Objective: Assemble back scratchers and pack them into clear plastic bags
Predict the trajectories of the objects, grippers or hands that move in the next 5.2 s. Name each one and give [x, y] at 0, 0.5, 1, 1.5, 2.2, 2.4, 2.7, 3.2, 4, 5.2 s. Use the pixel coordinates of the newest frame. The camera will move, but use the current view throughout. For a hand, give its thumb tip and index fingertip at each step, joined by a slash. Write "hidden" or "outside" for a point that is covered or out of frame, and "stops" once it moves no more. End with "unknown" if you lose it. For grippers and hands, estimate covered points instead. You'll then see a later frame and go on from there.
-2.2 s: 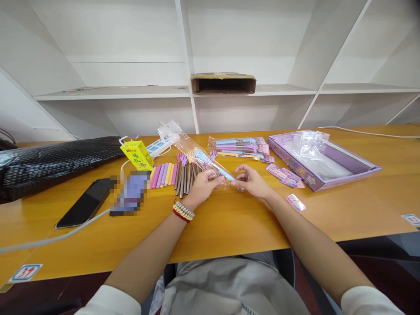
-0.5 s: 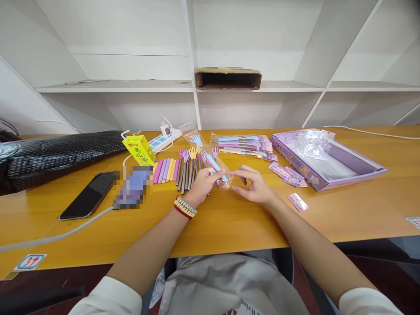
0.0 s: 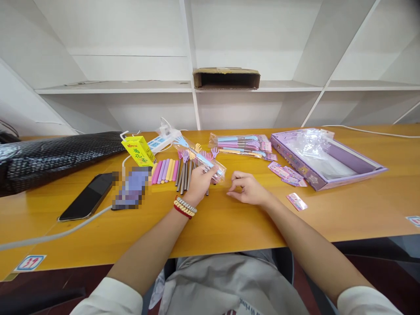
blue back scratcher: [200, 157] [205, 156] [203, 158] [214, 162] [219, 162] [213, 157] [215, 164] [215, 168] [214, 158] [227, 162]
clear plastic bag: [196, 155] [199, 150] [199, 155] [212, 159] [217, 160] [211, 153] [212, 159] [214, 162] [212, 154] [226, 157]
left hand: [219, 167]/[217, 171] [225, 172]/[223, 177] [221, 169]/[220, 171] [226, 174]/[226, 179] [231, 185]/[228, 179] [230, 182]/[228, 179] [226, 173]/[227, 181] [226, 175]/[223, 182] [231, 181]/[229, 176] [234, 183]/[226, 183]
right hand: [229, 194]/[231, 194] [230, 184]/[231, 186] [240, 175]/[240, 177] [228, 194]/[229, 182] [228, 193]/[231, 192] [228, 189]/[232, 189] [229, 189]/[230, 191] [226, 196]/[228, 195] [229, 180]/[233, 183] [229, 179]/[233, 191]

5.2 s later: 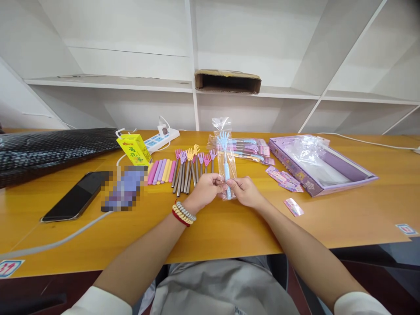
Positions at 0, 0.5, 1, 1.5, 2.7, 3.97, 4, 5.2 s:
blue back scratcher: [226, 165] [228, 168] [228, 168] [231, 171] [229, 171] [228, 167] [228, 167] [232, 175]
clear plastic bag: [226, 160] [227, 163] [228, 163] [232, 165] [231, 166] [233, 165] [233, 165] [235, 174]
left hand: [233, 187]/[225, 187] [233, 189]/[225, 188] [229, 188]/[224, 188] [227, 190]/[223, 191] [229, 190]/[223, 187] [217, 179]/[216, 177] [217, 178]/[216, 177] [220, 185]/[220, 182]
right hand: [228, 182]/[231, 195] [229, 185]/[226, 197] [229, 189]/[233, 198] [229, 192]/[230, 198] [230, 186]/[234, 190] [268, 159]/[268, 160] [268, 160]/[269, 160] [261, 161]/[262, 166]

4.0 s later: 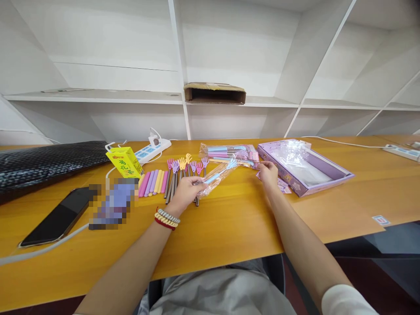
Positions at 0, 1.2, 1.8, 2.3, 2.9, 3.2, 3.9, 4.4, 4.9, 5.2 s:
blue back scratcher: [219, 175] [225, 182] [221, 179] [222, 179] [222, 180] [222, 180] [225, 181] [223, 179] stops
clear plastic bag: [224, 172] [227, 181] [223, 178] [224, 178] [224, 179] [225, 179] [227, 180] [226, 178] stops
pink label card: [261, 175] [261, 175] [261, 175] [263, 174] [253, 171] [252, 169] [254, 169] [256, 167] stops
left hand: [209, 186]/[208, 185] [213, 193]/[213, 189] [210, 189]/[211, 186] [210, 190]/[211, 188] [210, 190]/[211, 188] [211, 190]/[211, 189] [212, 191]/[213, 191] [209, 187]/[208, 180] [205, 184]/[200, 174] [204, 183]/[200, 175]
right hand: [258, 166]/[258, 165] [250, 167]/[252, 171] [267, 176]/[269, 175] [268, 174]/[267, 172] [254, 164]/[252, 171] [252, 169]/[252, 170] [252, 170]/[256, 174] [255, 167]/[262, 167] [256, 168]/[254, 165] [257, 166]/[255, 164]

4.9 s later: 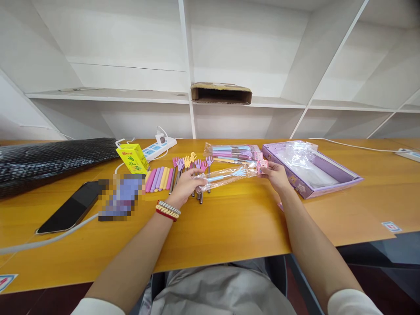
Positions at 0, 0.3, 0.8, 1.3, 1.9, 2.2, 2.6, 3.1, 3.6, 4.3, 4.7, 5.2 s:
blue back scratcher: [224, 176] [224, 176] [226, 175] [226, 176] [223, 178] [222, 177] [222, 178] [223, 178] [226, 177] [224, 178] [224, 161] [231, 149]
clear plastic bag: [230, 175] [230, 175] [231, 174] [230, 175] [228, 178] [228, 177] [228, 178] [228, 178] [229, 177] [228, 178] [228, 160] [233, 148]
pink label card: [262, 166] [263, 165] [263, 166] [260, 167] [255, 176] [254, 176] [252, 176] [252, 175] [253, 174] [255, 176] [255, 163] [254, 150]
left hand: [209, 182]/[205, 172] [208, 181]/[204, 172] [209, 180]/[205, 171] [210, 180]/[206, 172] [208, 178]/[204, 175] [207, 178]/[203, 174] [207, 178]/[204, 173] [209, 180]/[205, 175] [210, 180]/[207, 176] [209, 179]/[204, 176] [206, 159]/[196, 152] [215, 149]/[211, 147]
right hand: [260, 168]/[258, 164] [261, 166]/[259, 164] [261, 166]/[262, 163] [259, 169]/[263, 164] [258, 176]/[256, 171] [257, 178]/[256, 173] [256, 179]/[257, 170] [257, 176]/[258, 170] [254, 173]/[255, 172] [254, 174]/[258, 176] [254, 162]/[255, 163] [255, 149]/[254, 145]

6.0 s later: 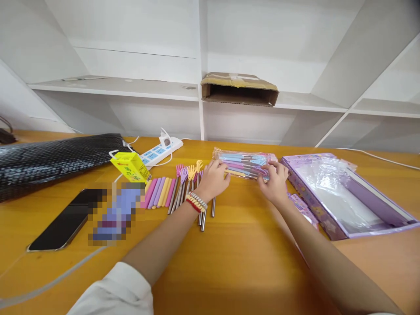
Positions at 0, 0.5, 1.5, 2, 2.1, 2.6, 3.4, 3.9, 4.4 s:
left hand: [229, 173]/[229, 169] [116, 233]/[120, 219] outside [240, 244]/[234, 246] [237, 234]/[232, 236] [241, 228]/[234, 223] [243, 225]/[234, 222] [243, 225]/[234, 222] [238, 218]/[232, 215]
right hand: [261, 175]/[261, 169] [255, 202]/[254, 197] [262, 200]/[261, 197] [259, 203]/[258, 201] stops

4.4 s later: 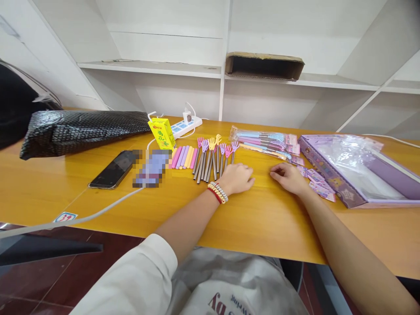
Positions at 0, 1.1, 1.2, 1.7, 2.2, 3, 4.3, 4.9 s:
purple telescopic back scratcher: [233, 159] [233, 159] [233, 159] [233, 160] [256, 166] [274, 167] [253, 172] [256, 151]
left hand: [255, 179]/[249, 179] [238, 172]/[231, 167] [236, 170]/[229, 166] [229, 166]/[224, 172] [244, 177]/[239, 180] [259, 188]/[252, 188] [241, 171]/[238, 172] [182, 141]/[183, 141]
right hand: [272, 173]/[271, 172] [272, 173]/[270, 172] [272, 173]/[270, 173] [272, 174]/[270, 173] [268, 174]/[271, 159] [267, 171]/[263, 175] [260, 176]/[261, 175] [355, 158]/[356, 171]

